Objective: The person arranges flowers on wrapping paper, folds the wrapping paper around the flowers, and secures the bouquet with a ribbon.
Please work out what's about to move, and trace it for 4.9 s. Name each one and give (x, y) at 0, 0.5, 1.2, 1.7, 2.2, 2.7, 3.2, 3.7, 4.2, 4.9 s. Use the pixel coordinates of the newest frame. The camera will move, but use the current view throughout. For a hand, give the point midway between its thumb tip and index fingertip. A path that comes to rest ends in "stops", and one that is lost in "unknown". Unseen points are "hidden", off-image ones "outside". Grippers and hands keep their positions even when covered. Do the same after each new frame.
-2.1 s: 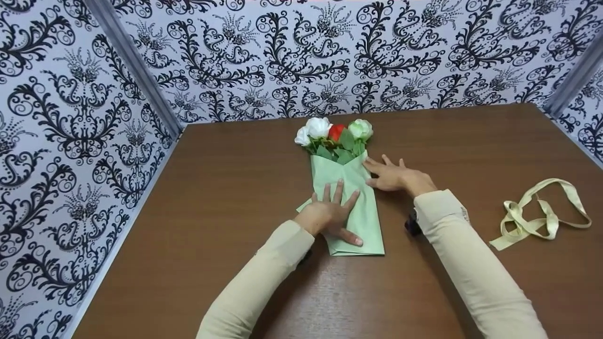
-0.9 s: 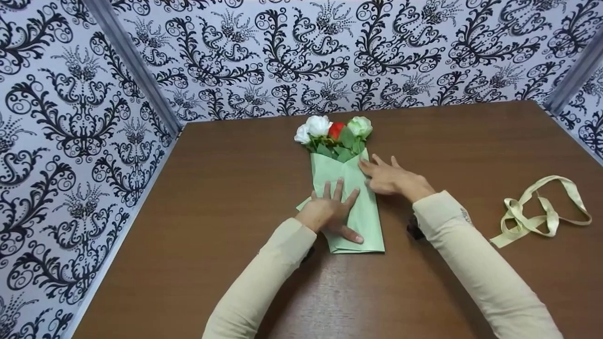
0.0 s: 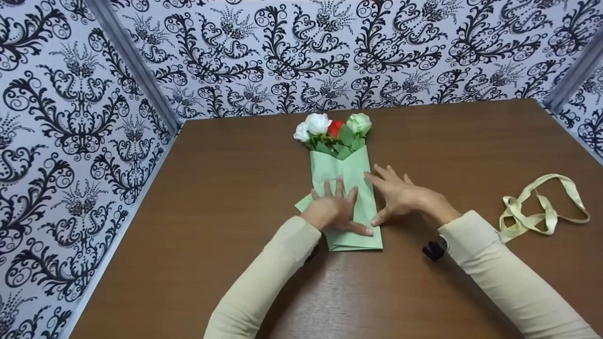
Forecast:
flower bouquet wrapped in green paper: (342, 182) (342, 182) (342, 182) (342, 182) (341, 182) (308, 175) (278, 168) (239, 165) stops
right hand: (369, 200) (369, 196) (370, 176) (369, 171) (369, 170) (371, 167) (406, 159) (462, 156) (504, 163) unknown

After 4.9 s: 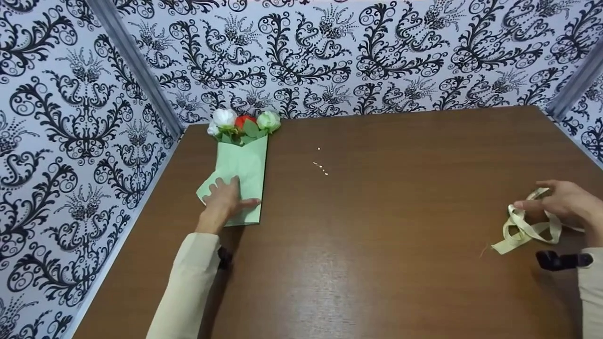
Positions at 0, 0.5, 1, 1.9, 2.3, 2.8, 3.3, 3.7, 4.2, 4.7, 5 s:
pale yellow ribbon: (535, 222) (530, 223) (512, 230) (423, 200) (382, 192) (363, 179) (360, 169) (361, 167) (359, 154) (366, 156) (377, 158)
left hand: (250, 192) (267, 179) (279, 188) (346, 182) (367, 168) (359, 165) (353, 161) (354, 166) (338, 157) (329, 164) (337, 178)

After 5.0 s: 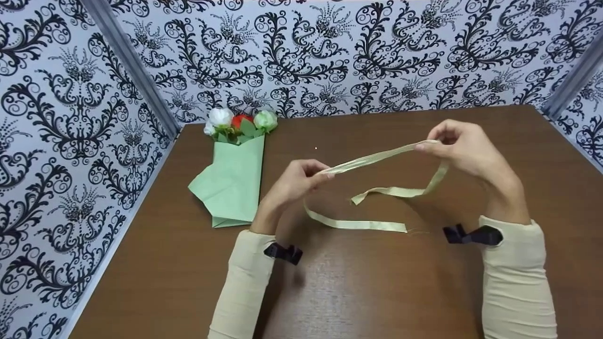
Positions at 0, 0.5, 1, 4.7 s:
pale yellow ribbon: (373, 158) (377, 160) (368, 199) (367, 224)
left hand: (335, 177) (321, 171) (265, 209) (192, 234)
right hand: (423, 149) (438, 159) (472, 194) (552, 204)

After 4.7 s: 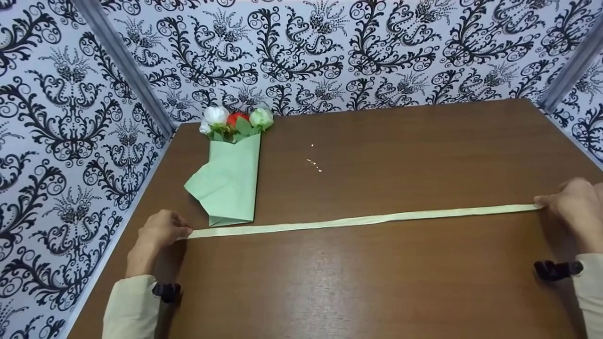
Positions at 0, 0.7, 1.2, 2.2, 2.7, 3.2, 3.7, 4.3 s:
left hand: (188, 234) (199, 239) (195, 222) (184, 201) (211, 189) (230, 181) (230, 189) (222, 201)

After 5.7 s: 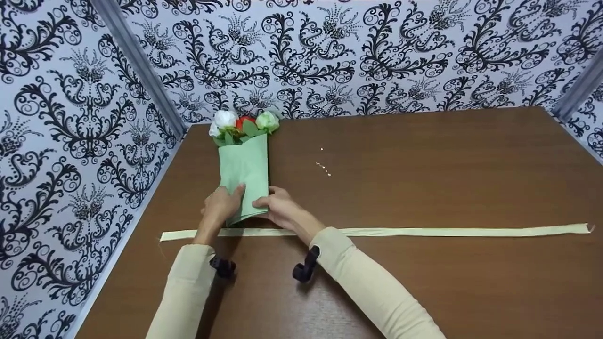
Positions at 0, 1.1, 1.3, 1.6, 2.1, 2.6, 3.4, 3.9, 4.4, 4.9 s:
flower bouquet wrapped in green paper: (244, 167) (251, 163) (252, 164) (253, 165) (256, 167) (268, 158) (306, 117) (345, 122) (367, 135) (365, 169)
left hand: (234, 190) (236, 188) (239, 187) (245, 187) (249, 191) (266, 185) (303, 169) (332, 172) (345, 179) (339, 175)
right hand: (255, 199) (266, 195) (269, 196) (269, 199) (272, 195) (283, 191) (321, 167) (359, 153) (379, 160) (381, 180)

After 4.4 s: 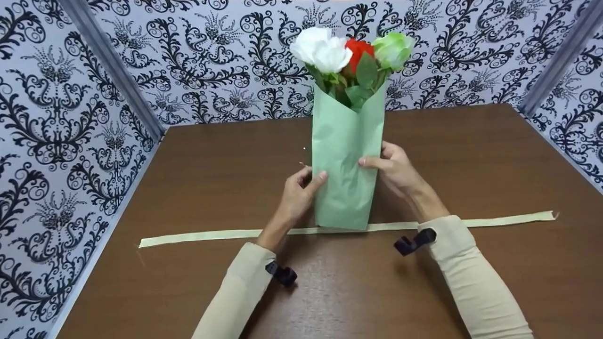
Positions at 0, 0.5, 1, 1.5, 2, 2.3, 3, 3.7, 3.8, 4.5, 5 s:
flower bouquet wrapped in green paper: (349, 132) (348, 166) (342, 188) (340, 208) (342, 215) stops
pale yellow ribbon: (351, 228) (351, 228) (351, 228) (351, 228) (351, 228) (351, 228) (351, 228) (351, 228) (351, 228) (371, 227) (374, 227)
left hand: (328, 177) (322, 173) (322, 191) (321, 212) (317, 211) (314, 212) (286, 220) (270, 238) (269, 238) (266, 241) (281, 226)
right hand: (361, 157) (363, 176) (356, 197) (355, 218) (363, 220) (366, 227) (391, 217) (433, 227) (430, 227) (449, 223) (443, 228)

